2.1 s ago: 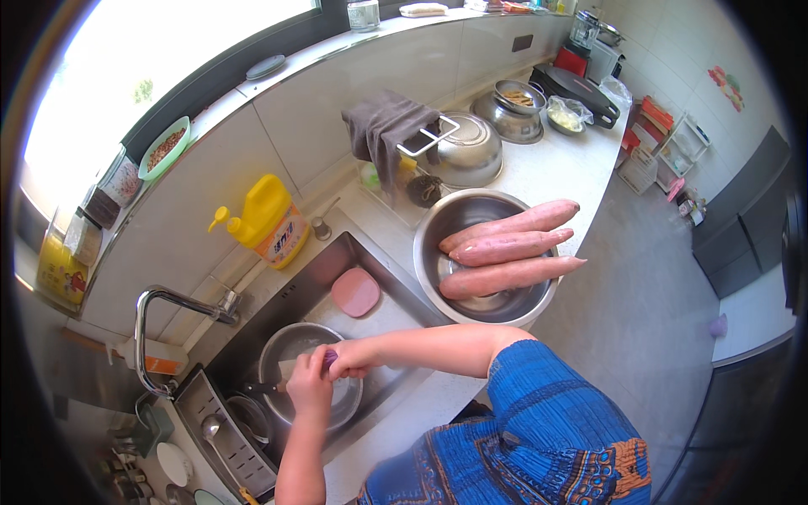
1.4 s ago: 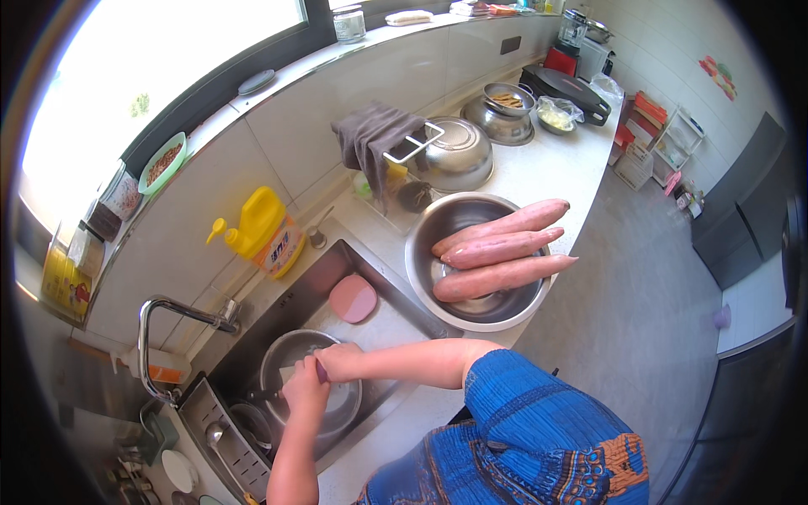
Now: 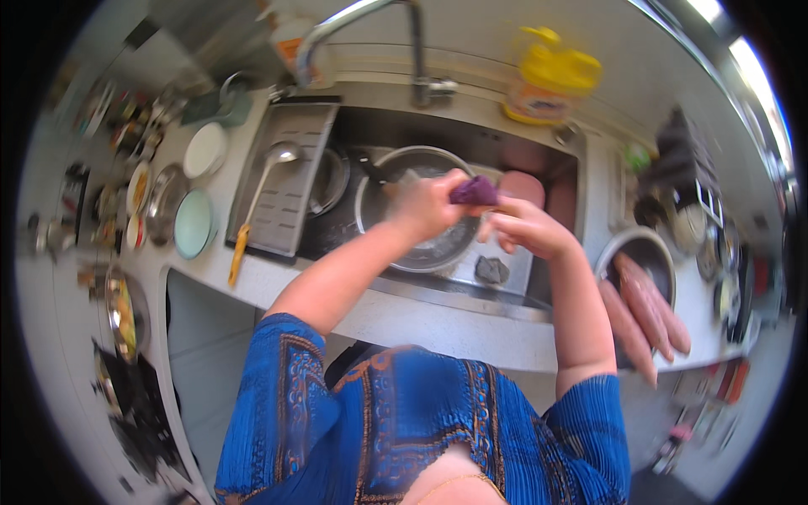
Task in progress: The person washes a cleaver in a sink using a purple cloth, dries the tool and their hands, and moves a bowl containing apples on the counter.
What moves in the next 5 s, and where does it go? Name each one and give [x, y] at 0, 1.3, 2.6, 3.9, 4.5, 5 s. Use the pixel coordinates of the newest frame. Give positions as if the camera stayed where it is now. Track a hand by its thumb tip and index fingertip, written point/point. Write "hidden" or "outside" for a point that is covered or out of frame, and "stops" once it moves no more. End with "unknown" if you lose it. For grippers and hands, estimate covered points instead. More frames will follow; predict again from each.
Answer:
purple cloth: [475, 192] hidden [457, 179] [443, 168] [307, 328] [211, 402]
left hand: [474, 203]/[469, 190] [507, 240]/[495, 235] [471, 193]/[462, 185] [389, 148]/[408, 134] [270, 345]/[282, 325] [181, 407]/[187, 402]
right hand: [491, 218]/[475, 214] [468, 184]/[452, 173] [501, 187]/[496, 177] [517, 202]/[501, 188] [314, 335]/[295, 286] [230, 393]/[233, 383]

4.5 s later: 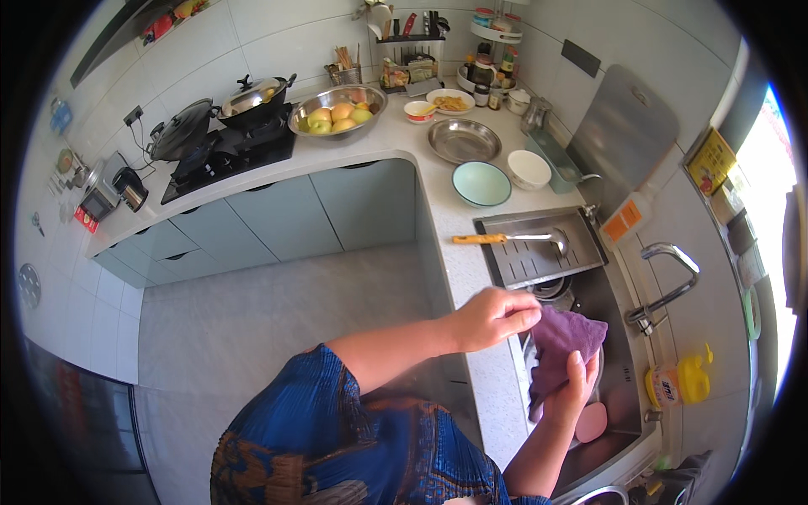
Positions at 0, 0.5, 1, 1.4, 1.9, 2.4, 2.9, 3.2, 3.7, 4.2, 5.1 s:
purple cloth: [564, 343] [386, 264] [333, 261] [346, 247] [373, 259] [347, 253] [350, 214] [394, 294] [413, 293] [407, 212] [393, 233]
left hand: [537, 323]/[535, 322] [362, 226]/[372, 233] [293, 196]/[303, 199] [286, 180]/[303, 179] [325, 217]/[340, 217] [295, 196]/[312, 193] [374, 256]/[386, 236] [380, 323]/[390, 301] [351, 214]/[354, 201] [388, 169]/[383, 152] [387, 177]/[385, 169]
right hand: [576, 351]/[579, 322] [418, 286]/[423, 285] [386, 272]/[378, 271] [415, 233]/[407, 226] [437, 223]/[430, 221] [416, 260]/[408, 261] [400, 277]/[395, 268] [354, 298]/[360, 289] [382, 280]/[393, 282] [389, 159]/[397, 157] [369, 224]/[370, 214]

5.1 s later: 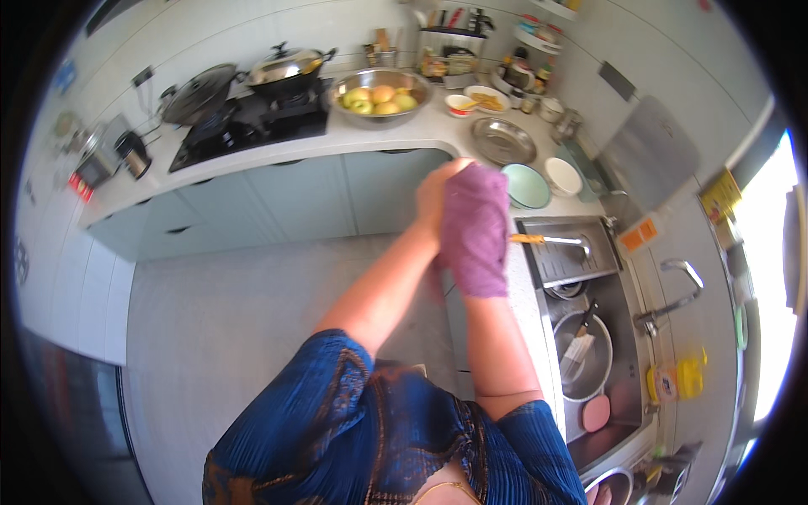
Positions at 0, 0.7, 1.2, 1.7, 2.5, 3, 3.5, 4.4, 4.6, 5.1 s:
purple cloth: [476, 227] [501, 245] [468, 220] [514, 253] [511, 225] [478, 243] [496, 250] [458, 251] [444, 260] [512, 278]
left hand: [481, 172]/[475, 163] [536, 142]/[555, 132] [528, 153]/[619, 171] [508, 250]/[498, 285] [565, 324]/[595, 273] [500, 207]/[529, 208] [517, 235]/[536, 218] [497, 214]/[502, 203] [488, 228]/[494, 226] [530, 209]/[534, 197]
right hand: [450, 215]/[450, 204] [466, 210]/[457, 202] [506, 228]/[462, 215] [504, 223]/[491, 226] [567, 219]/[516, 208] [545, 211]/[550, 208] [583, 199]/[564, 195] [489, 177]/[487, 148] [473, 210]/[464, 169] [615, 111]/[620, 79]

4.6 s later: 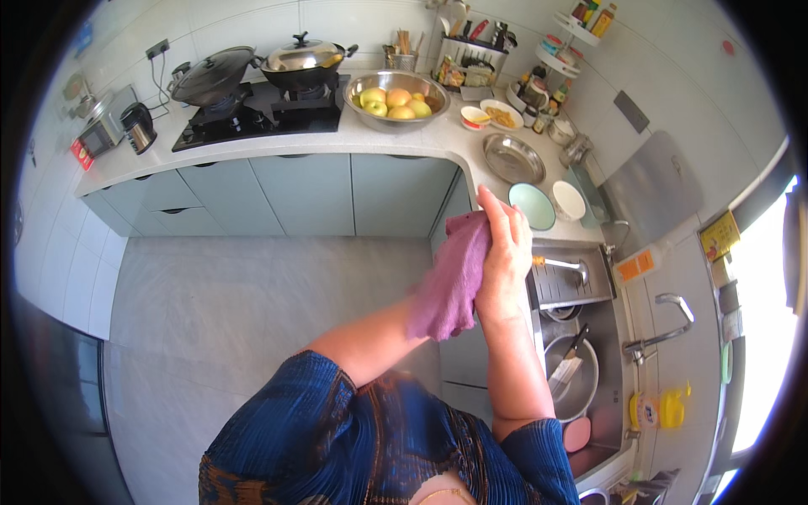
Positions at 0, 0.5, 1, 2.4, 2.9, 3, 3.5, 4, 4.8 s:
purple cloth: [452, 278] [518, 302] [501, 198] [458, 246] [497, 329] [542, 294] [539, 315] [578, 427] [618, 411]
left hand: [498, 250]/[503, 248] [543, 237]/[547, 226] [541, 202]/[540, 179] [500, 216]/[506, 224] [555, 363]/[571, 342] [550, 317]/[564, 290] [555, 329]/[577, 305] [590, 408]/[572, 407] [620, 369]/[623, 369]
right hand: [486, 231]/[483, 191] [643, 158]/[649, 126] [471, 274]/[489, 232] [503, 249]/[483, 273] [660, 213]/[663, 191] [523, 245]/[538, 204] [611, 341]/[631, 329] [606, 445]/[599, 436] [611, 445]/[620, 442]

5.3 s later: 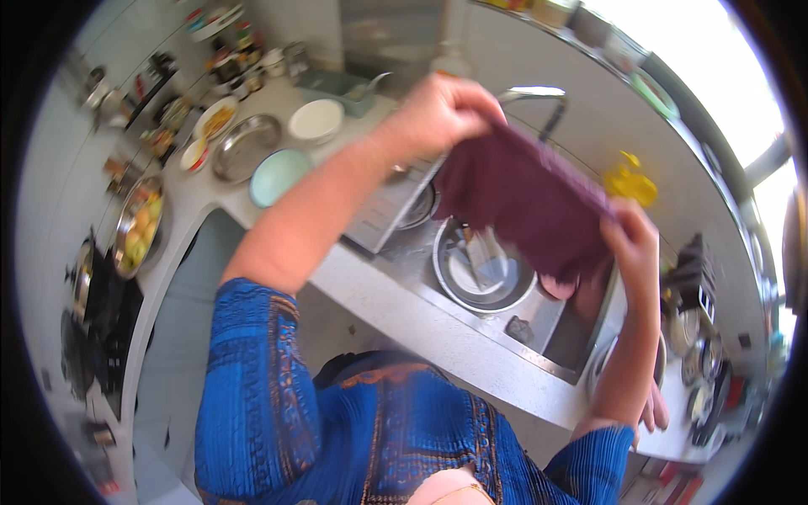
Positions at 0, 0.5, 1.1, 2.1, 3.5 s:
purple cloth: [528, 202] [525, 115] [539, 118] [581, 257] [625, 394]
cleaver with black handle: [484, 256] [484, 256] [484, 256] [484, 256] [578, 250]
left hand: [492, 121]/[501, 117] [490, 75]/[493, 64] [521, 112]/[520, 84] [561, 174]/[566, 179] [534, 248]/[525, 237]
right hand: [607, 223]/[608, 215] [555, 176]/[557, 160] [556, 287]/[557, 278] [562, 253]/[567, 220] [639, 374]/[629, 370]

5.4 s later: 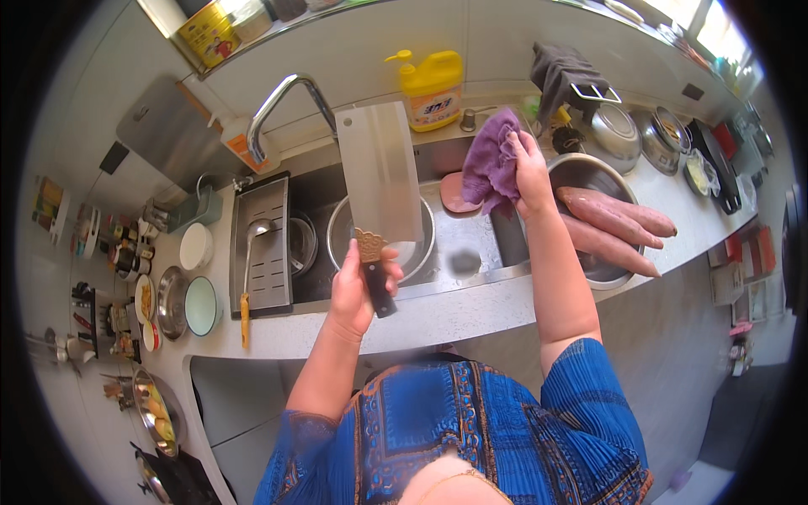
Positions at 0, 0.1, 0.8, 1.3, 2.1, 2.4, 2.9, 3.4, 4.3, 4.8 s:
purple cloth: [492, 162] [490, 169] [398, 171] [454, 171] [453, 212] [431, 221] [434, 205] [431, 241] [320, 305] [282, 430]
cleaver with black handle: [379, 183] [376, 188] [395, 232] [378, 219] [398, 191] [408, 199] [409, 208] [295, 170] [214, 349] [174, 425]
left hand: [355, 244]/[392, 257] [353, 245]/[389, 257] [431, 281]/[428, 277] [414, 274]/[412, 271] [373, 257]/[352, 215] [388, 261]/[374, 240] [390, 256]/[382, 243] [312, 219]/[319, 213] [261, 316]/[274, 308] [224, 400]/[225, 385]
right hand: [505, 133]/[499, 128] [505, 135]/[496, 130] [407, 185]/[405, 174] [461, 140]/[451, 135] [468, 186]/[440, 173] [424, 195]/[419, 197] [433, 184]/[425, 182] [443, 217]/[415, 219] [330, 353]/[305, 312] [260, 433]/[277, 432]

